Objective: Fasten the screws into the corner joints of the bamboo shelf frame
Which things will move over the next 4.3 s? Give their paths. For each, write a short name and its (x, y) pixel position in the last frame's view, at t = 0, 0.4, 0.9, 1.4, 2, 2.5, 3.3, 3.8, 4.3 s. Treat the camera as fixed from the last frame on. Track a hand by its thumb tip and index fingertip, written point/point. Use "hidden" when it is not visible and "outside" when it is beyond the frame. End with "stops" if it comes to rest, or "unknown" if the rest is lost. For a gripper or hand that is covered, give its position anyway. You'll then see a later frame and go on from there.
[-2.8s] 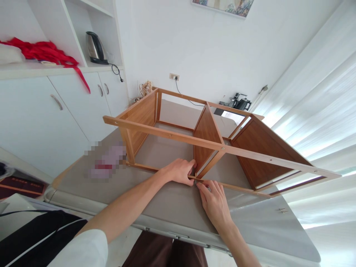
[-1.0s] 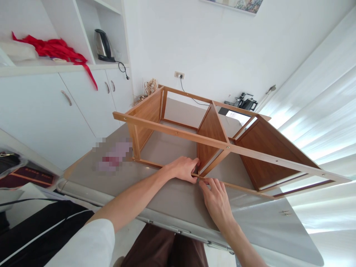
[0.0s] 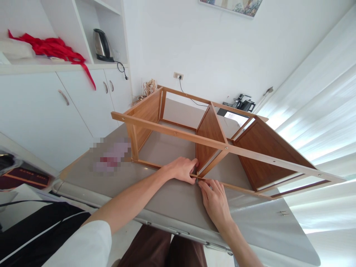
bamboo shelf frame: (210, 136) (210, 137) (210, 137) (211, 137) (211, 135) (211, 137) (210, 137) (211, 138) (217, 139)
small metal hex key: (197, 181) (197, 181) (199, 182) (200, 182) (200, 181) (200, 181) (218, 194) (308, 246) hidden
left hand: (194, 181)/(195, 169) (194, 180)/(195, 169) (194, 180)/(194, 170) (195, 179)/(195, 171) (196, 179)/(196, 170) (195, 181)/(196, 171) (196, 181)/(195, 170) (205, 179)/(199, 167) (219, 178)/(209, 163)
right hand: (204, 187)/(199, 185) (203, 186)/(199, 185) (204, 186)/(199, 186) (204, 187)/(200, 185) (205, 187)/(200, 186) (205, 186)/(200, 187) (222, 201)/(217, 198) (313, 251)/(314, 238) (289, 215)/(287, 209)

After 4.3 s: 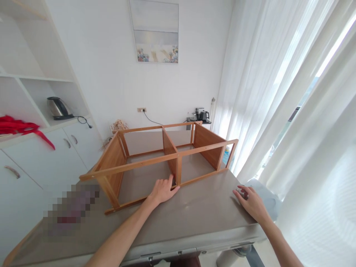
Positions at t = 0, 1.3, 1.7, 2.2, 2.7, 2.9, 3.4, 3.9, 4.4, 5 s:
bamboo shelf frame: (170, 154) (170, 147) (149, 146) (142, 148) (142, 150) (143, 149) (145, 147) (145, 146) (145, 147) (150, 144)
small metal hex key: hidden hidden hidden hidden (158, 189) (160, 186) (163, 183) (163, 179) (154, 172) hidden
small metal screw: hidden hidden hidden hidden hidden hidden hidden hidden (145, 184) (133, 178)
left hand: (179, 186)/(172, 176) (109, 184)/(111, 184) (123, 173)/(124, 170) (120, 172)/(119, 174) (120, 174)/(121, 174) (121, 173)/(122, 174) (121, 172)/(123, 173) (120, 175)/(125, 171) (119, 174)/(122, 172) (119, 175)/(124, 166)
right hand: (236, 191)/(238, 187) (177, 176)/(178, 178) (145, 178)/(150, 180) (153, 200)/(152, 200) (157, 196)/(156, 198) (160, 193)/(157, 194) (164, 190)/(161, 192) (163, 186)/(162, 187) (150, 181)/(147, 179) (132, 166)/(127, 156)

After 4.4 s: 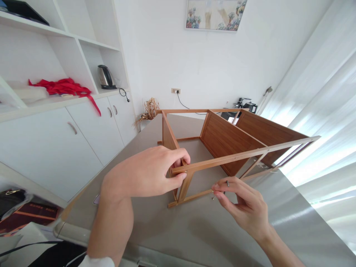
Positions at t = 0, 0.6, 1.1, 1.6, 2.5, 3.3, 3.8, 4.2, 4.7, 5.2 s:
bamboo shelf frame: (227, 142) (235, 139) (225, 139) (219, 138) (209, 130) (202, 128) (214, 135) (229, 137) stops
small metal hex key: (228, 183) hidden hidden hidden hidden hidden hidden (212, 177) (195, 179) (190, 177)
small metal screw: (214, 197) (201, 186) (191, 176) (187, 175) hidden hidden (186, 171) stops
left hand: (183, 174)/(184, 170) (185, 177)/(186, 162) (179, 174)/(187, 163) (180, 174)/(184, 162) (173, 163)/(181, 161) (178, 155)/(183, 162) (182, 159)/(184, 160) (185, 172)/(185, 165) (184, 174)/(186, 167) (182, 174)/(186, 168)
right hand: (218, 194)/(217, 192) (207, 169)/(199, 150) (195, 181)/(199, 190) (188, 180)/(194, 187) unknown

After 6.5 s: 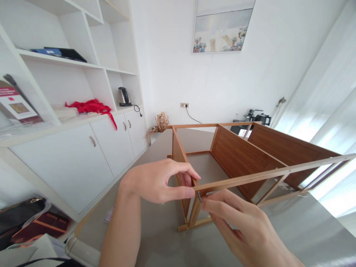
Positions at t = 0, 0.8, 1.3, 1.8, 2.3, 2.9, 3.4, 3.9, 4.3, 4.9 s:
small metal hex key: (200, 197) (197, 196) (200, 191) (200, 196) (201, 199) hidden hidden hidden hidden (198, 225)
small metal screw: (229, 227) (229, 227) (229, 227) (229, 227) (229, 227) (229, 227) (216, 234) (201, 242) (189, 236) (190, 235)
left hand: (196, 195)/(201, 183) (192, 186)/(198, 182) (194, 187)/(199, 183) (194, 190)/(197, 186) (193, 196)/(195, 187) (198, 200)/(200, 175) (186, 248)/(184, 223) (184, 239)/(183, 231) (181, 236)/(182, 231) (182, 233)/(183, 230)
right hand: (218, 211)/(204, 213) (212, 229)/(195, 212) (203, 200)/(198, 198) (206, 201)/(210, 201) (207, 204)/(211, 208) (259, 238)/(246, 235) (235, 231)/(232, 233) (208, 249)/(202, 249) (193, 238)/(195, 245) (197, 242)/(191, 242)

